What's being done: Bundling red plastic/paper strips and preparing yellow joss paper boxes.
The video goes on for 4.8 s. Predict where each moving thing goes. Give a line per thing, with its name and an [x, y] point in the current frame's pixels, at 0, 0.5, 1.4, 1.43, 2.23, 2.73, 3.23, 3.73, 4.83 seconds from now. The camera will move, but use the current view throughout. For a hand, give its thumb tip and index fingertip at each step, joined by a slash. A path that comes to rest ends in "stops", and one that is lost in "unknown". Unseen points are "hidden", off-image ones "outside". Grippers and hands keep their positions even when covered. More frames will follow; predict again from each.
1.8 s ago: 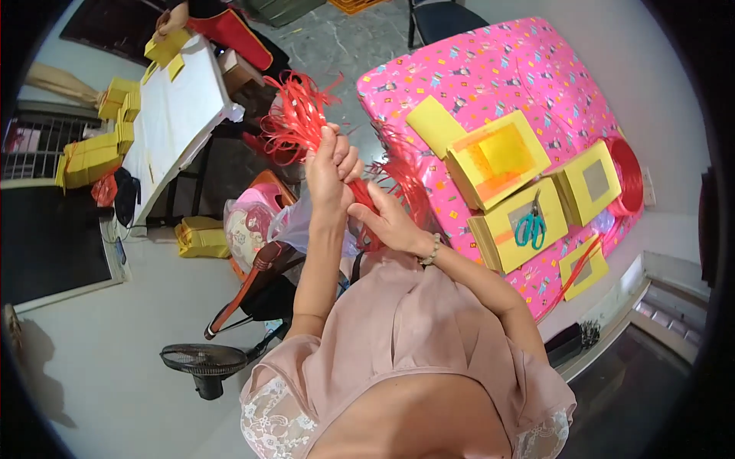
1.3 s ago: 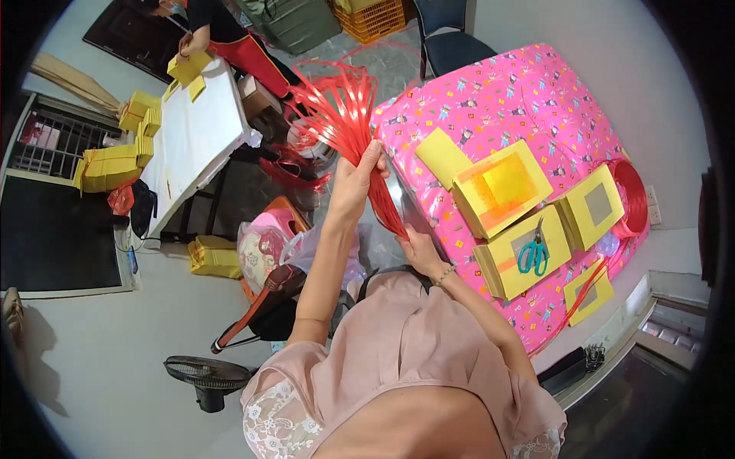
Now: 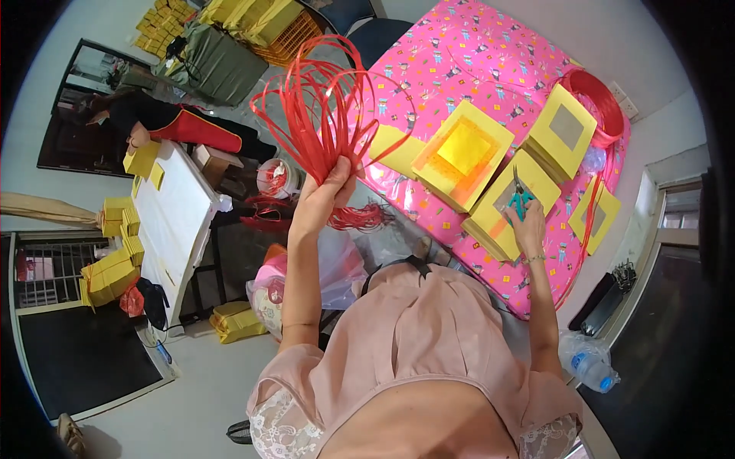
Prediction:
bundle of red plastic strips: [331, 172] [354, 174] [388, 180] [388, 180] [400, 185] [407, 188] stops
teal-handled scissors: [519, 196] [519, 197] [458, 207] [458, 206] [462, 207] [460, 204] [452, 198] [456, 194] [500, 196]
left hand: [342, 156]/[357, 167] [363, 163]/[374, 180] [395, 171]/[403, 197] [395, 172]/[403, 197] [404, 174]/[410, 203] [406, 175]/[408, 196] [401, 173]/[408, 186] [404, 172]/[423, 188] [419, 192]/[414, 218]
right hand: [512, 211]/[530, 205] [519, 213]/[534, 205] [471, 233]/[443, 204] [473, 232]/[444, 203] [471, 233]/[445, 199] [468, 233]/[444, 198] [463, 209]/[442, 195] [482, 201]/[440, 202] [533, 200]/[485, 212]

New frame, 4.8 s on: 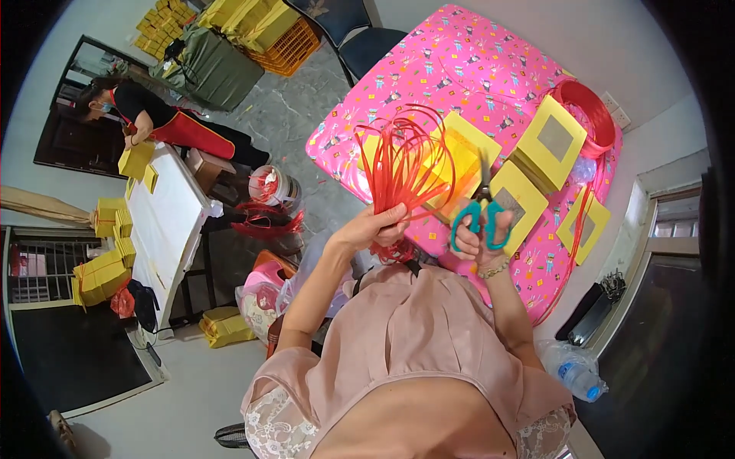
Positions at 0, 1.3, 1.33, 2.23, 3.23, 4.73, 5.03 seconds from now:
teal-handled scissors: [482, 209] [461, 203] [461, 203] [453, 203] [468, 189] [472, 210] [485, 206]
left hand: [402, 205]/[396, 230] [404, 202]/[402, 215] [404, 203]/[402, 215] [401, 205]/[402, 216] [403, 212]/[400, 223] [399, 232]/[396, 234] [395, 215]/[393, 227]
right hand: [517, 213]/[467, 224] [486, 201]/[443, 217] [486, 199]/[444, 216] [477, 191]/[436, 222] [491, 181]/[458, 206] [492, 198]/[459, 228] [499, 194]/[473, 217]

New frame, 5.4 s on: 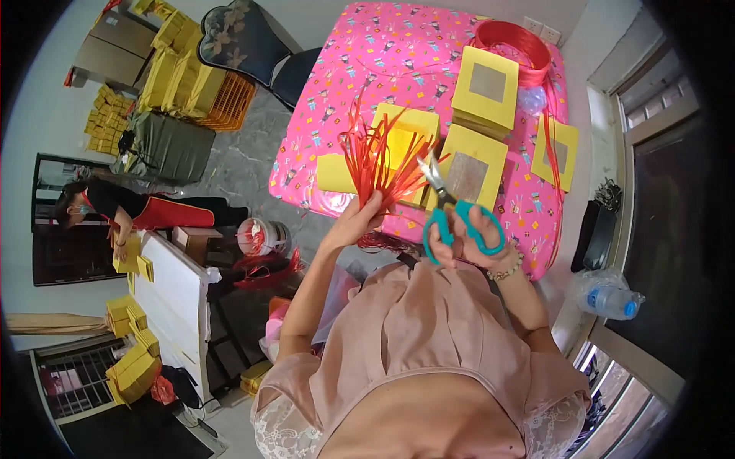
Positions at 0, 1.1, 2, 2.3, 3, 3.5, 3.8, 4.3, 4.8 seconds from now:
bundle of red plastic strips: [371, 195] [414, 190] [391, 205] [393, 207] [395, 212] stops
teal-handled scissors: [452, 213] [469, 247] [428, 228] [427, 228] [455, 229] [447, 216] [447, 211] stops
left hand: [376, 191]/[381, 208] [398, 202]/[393, 203] [387, 204]/[403, 224] [376, 187]/[409, 217] [382, 197]/[402, 214] [387, 203]/[404, 215] [387, 201]/[404, 215] [384, 206]/[403, 215] [377, 199]/[400, 212]
right hand: [480, 204]/[437, 233] [473, 241]/[447, 261] [440, 229]/[413, 240] [434, 234]/[414, 236] [483, 229]/[440, 250] [460, 205]/[435, 238] [462, 199]/[434, 232] [461, 195]/[429, 234] [457, 201]/[426, 236]

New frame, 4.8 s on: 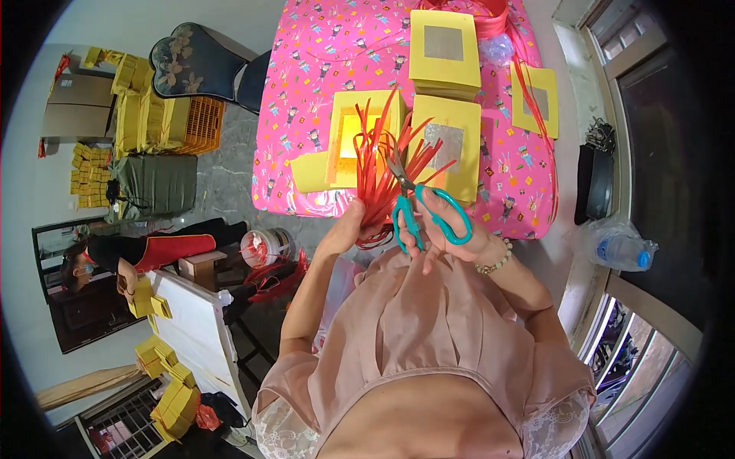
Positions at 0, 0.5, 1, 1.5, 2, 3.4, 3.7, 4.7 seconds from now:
teal-handled scissors: [418, 199] [418, 191] [418, 180] [416, 188] [415, 185] [415, 196] [414, 191] [424, 181]
right hand: [430, 186]/[407, 227] [432, 175]/[405, 216] [436, 162]/[410, 207] [439, 167]/[402, 207] [433, 167]/[405, 205] [424, 182]/[411, 223] [421, 176]/[409, 218] [438, 164]/[414, 200]

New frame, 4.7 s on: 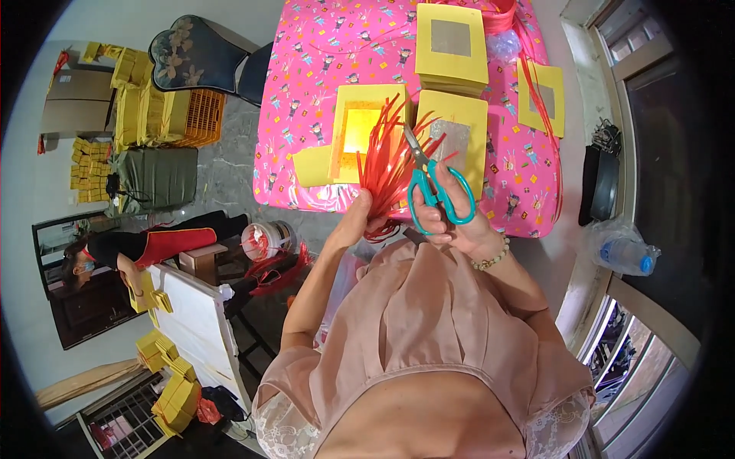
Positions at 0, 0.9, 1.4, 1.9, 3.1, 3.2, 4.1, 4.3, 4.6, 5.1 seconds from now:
bundle of red plastic strips: [379, 195] [272, 260] [199, 333] [180, 328] [184, 252] [191, 251] [477, 36] [517, 11] outside [588, 39]
teal-handled scissors: [431, 179] [463, 154] [393, 88] [290, 125] [279, 164] stops
left hand: [361, 188]/[396, 198] [259, 224]/[279, 224] [119, 346]/[131, 343] [107, 333]/[118, 332] [76, 219]/[77, 230] [74, 217]/[74, 228] outside outside outside [567, 97]/[559, 93]
right hand: [446, 163]/[420, 200] [468, 166]/[479, 158] [402, 96]/[414, 86] [306, 128]/[305, 116] [315, 284]/[311, 275] [334, 282]/[330, 273] [634, 176]/[627, 177] [632, 150]/[629, 146] [615, 101]/[611, 101] [585, 63]/[582, 65]

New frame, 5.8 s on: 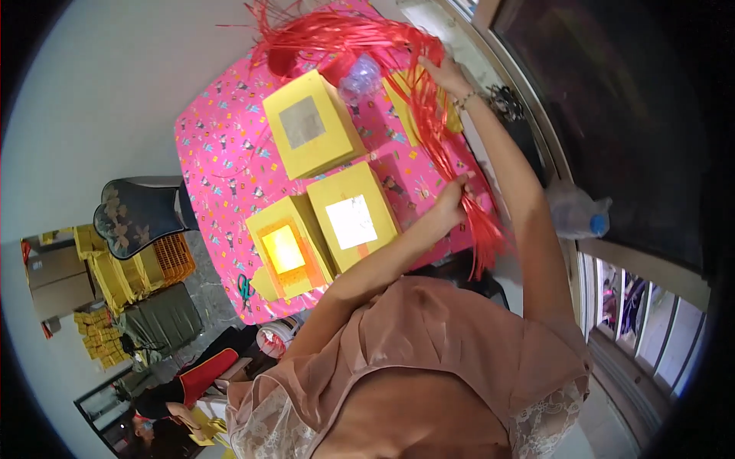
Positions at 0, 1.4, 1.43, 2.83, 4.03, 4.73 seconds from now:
bundle of red plastic strips: [416, 63] [336, 145] stops
left hand: [466, 175]/[473, 176] [300, 297]/[283, 293] [292, 295]/[272, 294] [308, 288]/[275, 283] [317, 289]/[301, 278] [313, 285]/[308, 280]
right hand: [423, 61]/[438, 54] [359, 261]/[362, 232] [352, 267]/[353, 238] [286, 196]/[284, 185] [330, 280]/[324, 270] [328, 271]/[335, 266]

